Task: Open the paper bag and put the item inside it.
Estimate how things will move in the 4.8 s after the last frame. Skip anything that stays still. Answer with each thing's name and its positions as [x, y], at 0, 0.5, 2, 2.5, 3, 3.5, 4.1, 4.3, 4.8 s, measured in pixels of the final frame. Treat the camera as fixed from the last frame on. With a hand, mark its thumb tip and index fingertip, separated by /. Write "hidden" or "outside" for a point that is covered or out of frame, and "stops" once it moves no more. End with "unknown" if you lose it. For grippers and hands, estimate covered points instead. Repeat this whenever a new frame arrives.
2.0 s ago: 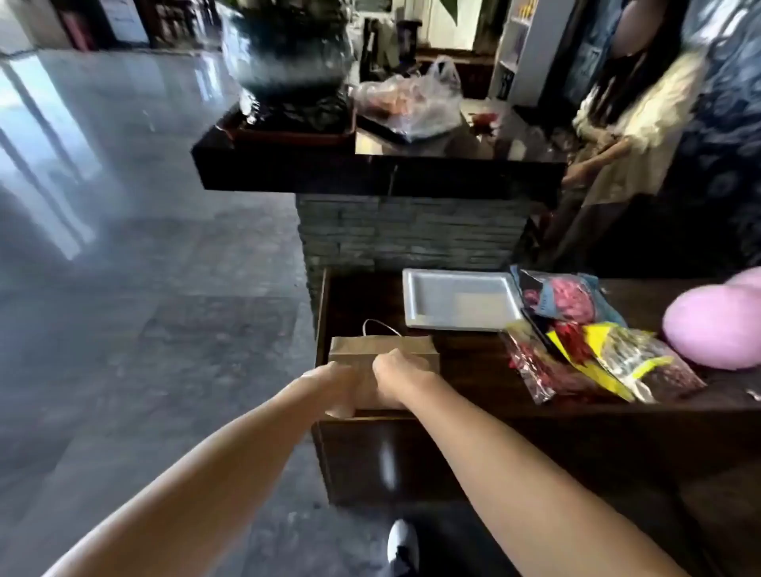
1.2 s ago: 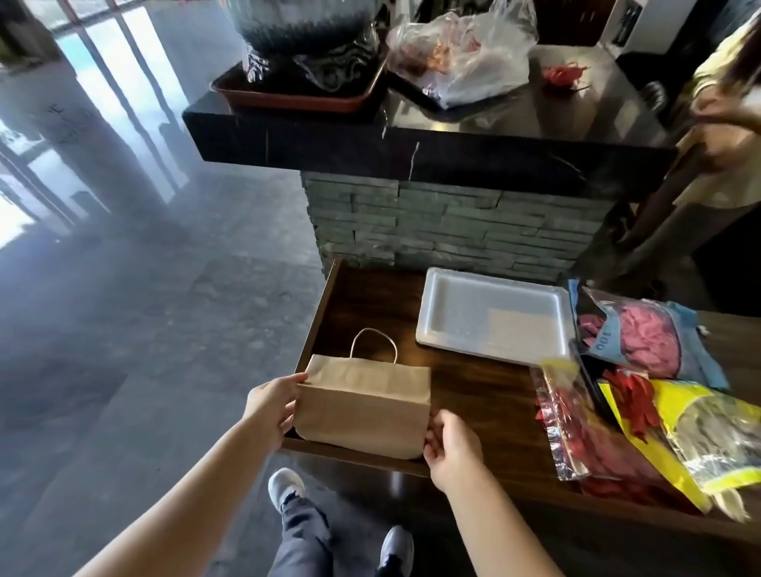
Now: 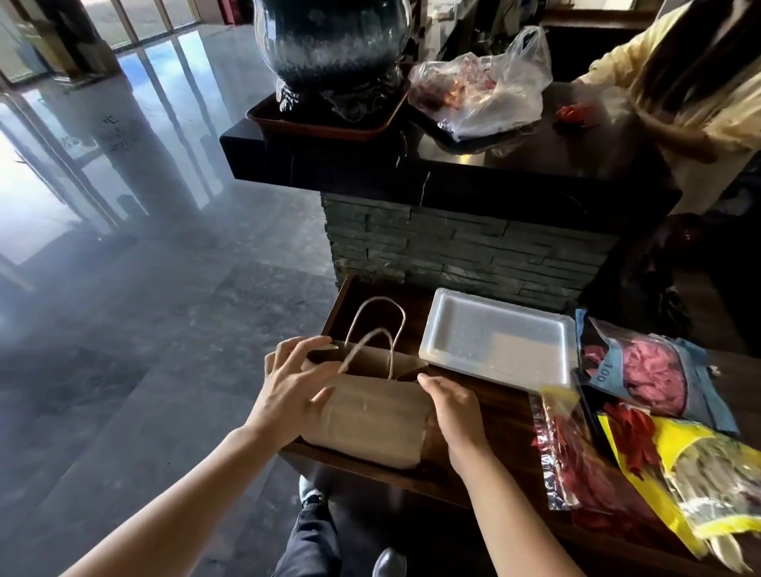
brown paper bag: [363, 404] [358, 390] [360, 388] [363, 384] stops
red box with barcode: hidden [373, 415] [373, 415] [373, 415] [378, 411] [373, 405] [375, 410] [374, 407] [347, 395]
left hand: [338, 389]/[344, 375] [318, 428]/[335, 419] [380, 412]/[372, 418] unknown
right hand: [418, 375]/[411, 385] [371, 350]/[359, 362] [387, 384]/[388, 387] unknown

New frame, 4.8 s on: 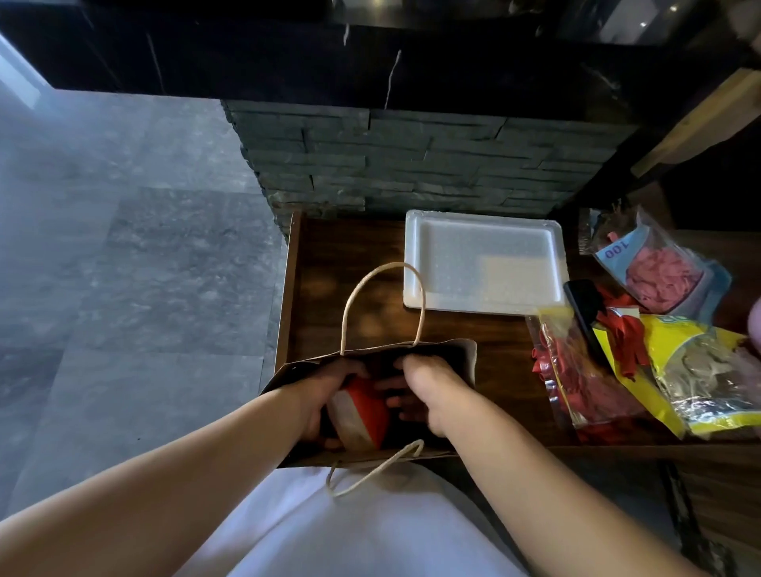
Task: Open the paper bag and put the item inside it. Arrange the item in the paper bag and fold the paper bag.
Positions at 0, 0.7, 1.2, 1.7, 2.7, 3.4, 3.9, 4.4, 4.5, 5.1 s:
brown paper bag: [371, 404] [371, 404] [371, 404] [371, 404] [371, 404] [371, 404] [371, 404] [382, 385] [384, 384] [378, 397]
red box with barcode: [357, 414] [362, 411] [366, 410] [371, 409] [378, 423] stops
small round canister with beige lid: hidden hidden [413, 404] [417, 406] [426, 410] stops
left hand: [372, 374]/[371, 392] [363, 364]/[358, 368] [371, 376]/[368, 384] [364, 418]/[369, 406] [436, 378]/[430, 393] [410, 361]/[412, 382] [288, 337]/[307, 340] [305, 427]/[332, 415] [307, 425]/[326, 400] [313, 419]/[327, 403]
right hand: [399, 362]/[383, 370] [401, 393]/[400, 402] [422, 415]/[421, 410] [408, 372]/[407, 367] [432, 354]/[426, 368] [433, 351]/[425, 361] [508, 467]/[500, 411] [448, 431]/[445, 388] [452, 432]/[451, 389] [450, 426]/[443, 399]

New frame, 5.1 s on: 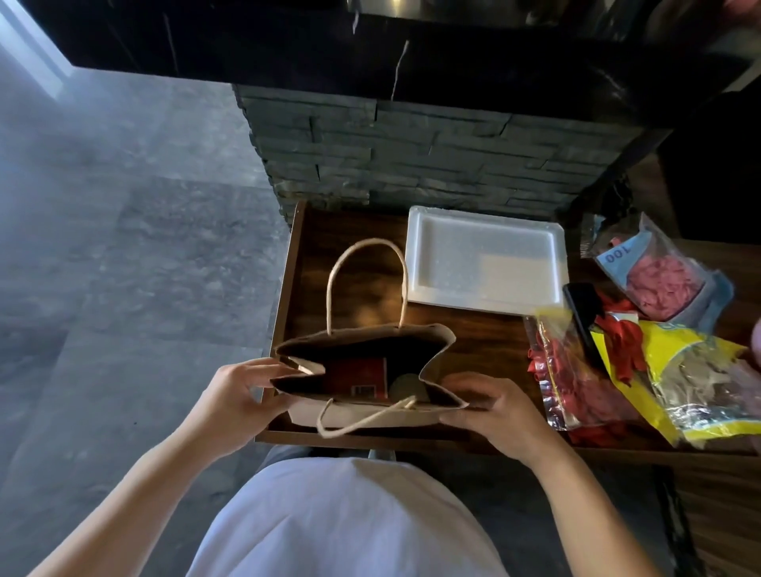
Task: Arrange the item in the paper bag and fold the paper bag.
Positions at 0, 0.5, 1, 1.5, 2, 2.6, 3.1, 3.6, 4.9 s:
brown paper bag: [369, 381] [370, 363] [368, 369] [367, 364] [374, 371] [360, 370] [364, 381] [378, 380] [373, 386]
left hand: [303, 398]/[317, 381] [304, 381]/[301, 338] [311, 336]/[325, 331] [327, 314]/[330, 292] [439, 309]/[454, 301] [468, 305]/[466, 312] [489, 305]/[498, 304] [261, 392]/[314, 377] [367, 400]/[372, 378]
right hand: [439, 413]/[432, 385] [440, 393]/[441, 358] [435, 349]/[440, 335] [444, 339]/[432, 309] [448, 340]/[442, 319] [443, 354]/[431, 363] [447, 367]/[436, 363] [458, 439]/[450, 393] [373, 386]/[370, 375]

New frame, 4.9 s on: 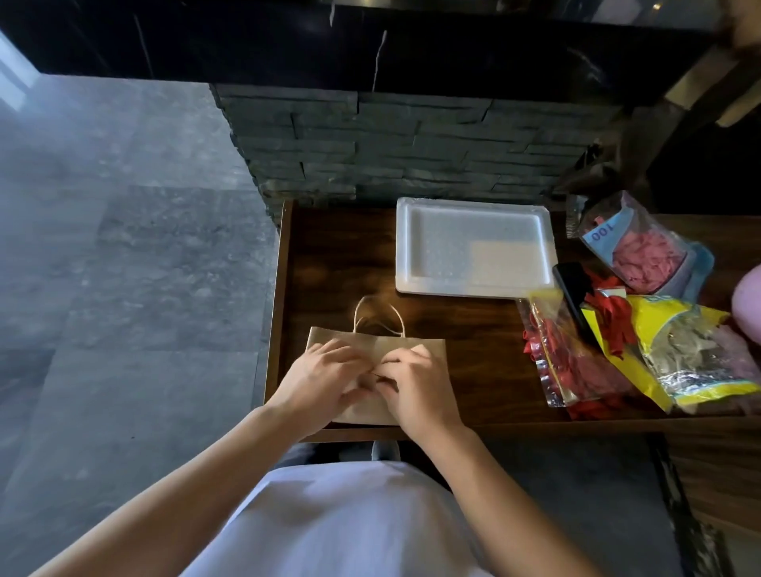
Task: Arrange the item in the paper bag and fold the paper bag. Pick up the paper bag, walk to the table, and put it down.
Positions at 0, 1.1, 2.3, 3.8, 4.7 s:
left hand: [370, 392]/[373, 370] [309, 370]/[333, 347] unknown
right hand: [375, 378]/[371, 368] [426, 378]/[416, 348] unknown

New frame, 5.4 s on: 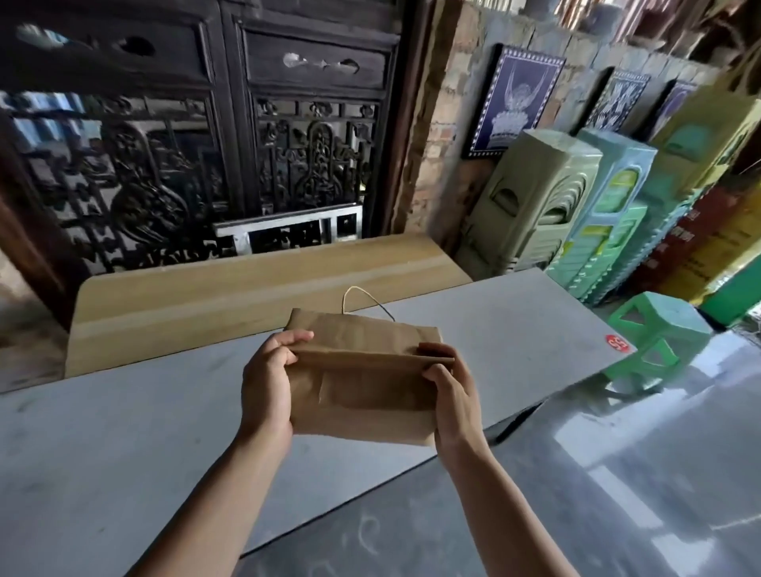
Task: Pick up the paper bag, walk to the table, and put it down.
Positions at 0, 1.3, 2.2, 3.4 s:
brown paper bag: [363, 377] [349, 328] [292, 266] [285, 278]
left hand: [290, 363]/[312, 334] [301, 322]/[306, 309] [255, 261]/[257, 249] [248, 284]/[250, 270]
right hand: [428, 378]/[412, 352] [384, 305]/[377, 285] [325, 252]/[323, 244] [314, 272]/[314, 258]

